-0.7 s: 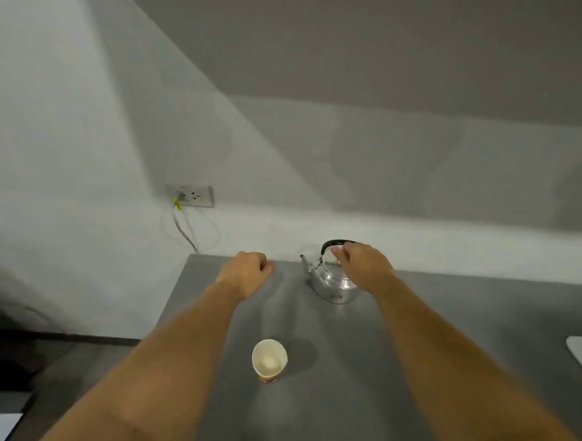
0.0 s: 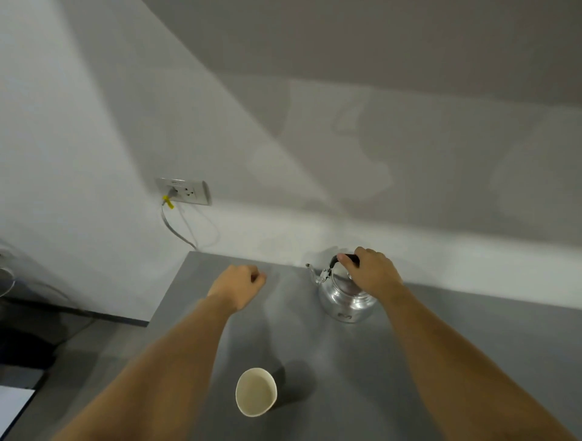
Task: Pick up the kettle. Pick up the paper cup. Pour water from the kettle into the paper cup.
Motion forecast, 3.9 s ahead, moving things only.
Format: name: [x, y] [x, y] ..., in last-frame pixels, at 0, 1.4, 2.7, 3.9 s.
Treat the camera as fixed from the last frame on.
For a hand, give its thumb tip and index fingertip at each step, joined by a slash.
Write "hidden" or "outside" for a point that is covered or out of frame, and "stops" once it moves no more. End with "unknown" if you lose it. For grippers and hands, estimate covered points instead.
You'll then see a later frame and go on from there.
silver metal kettle: [346, 294] [335, 418] [333, 406] [337, 397]
left hand: [263, 273]/[252, 289] [257, 433]/[250, 368] [269, 419]/[265, 378] [270, 420]/[265, 375]
right hand: [342, 254]/[357, 267] [283, 353]/[327, 368] [264, 362]/[284, 368] [264, 358]/[276, 365]

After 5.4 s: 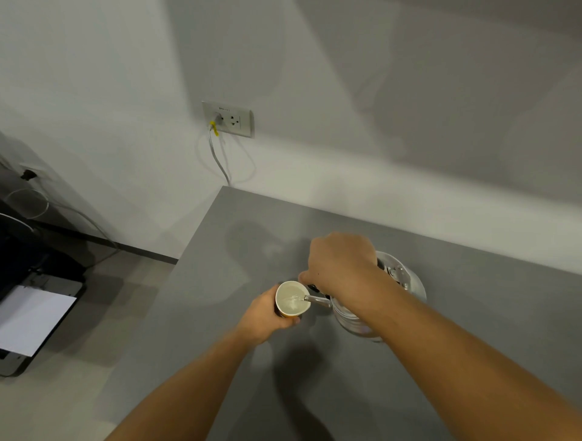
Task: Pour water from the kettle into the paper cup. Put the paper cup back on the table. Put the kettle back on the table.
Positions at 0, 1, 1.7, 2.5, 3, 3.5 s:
silver metal kettle: [377, 300] [371, 312] [374, 324] [378, 266] [376, 232] [375, 231]
left hand: [300, 323]/[297, 291] [298, 325]/[295, 293] [299, 325]/[293, 295] [303, 251]/[299, 252] [307, 237]/[301, 240] [307, 236]/[302, 238]
right hand: [311, 265]/[324, 267] [334, 283]/[363, 295] [348, 286]/[382, 309] [403, 215]/[413, 251] [394, 194]/[399, 211] [388, 191]/[392, 209]

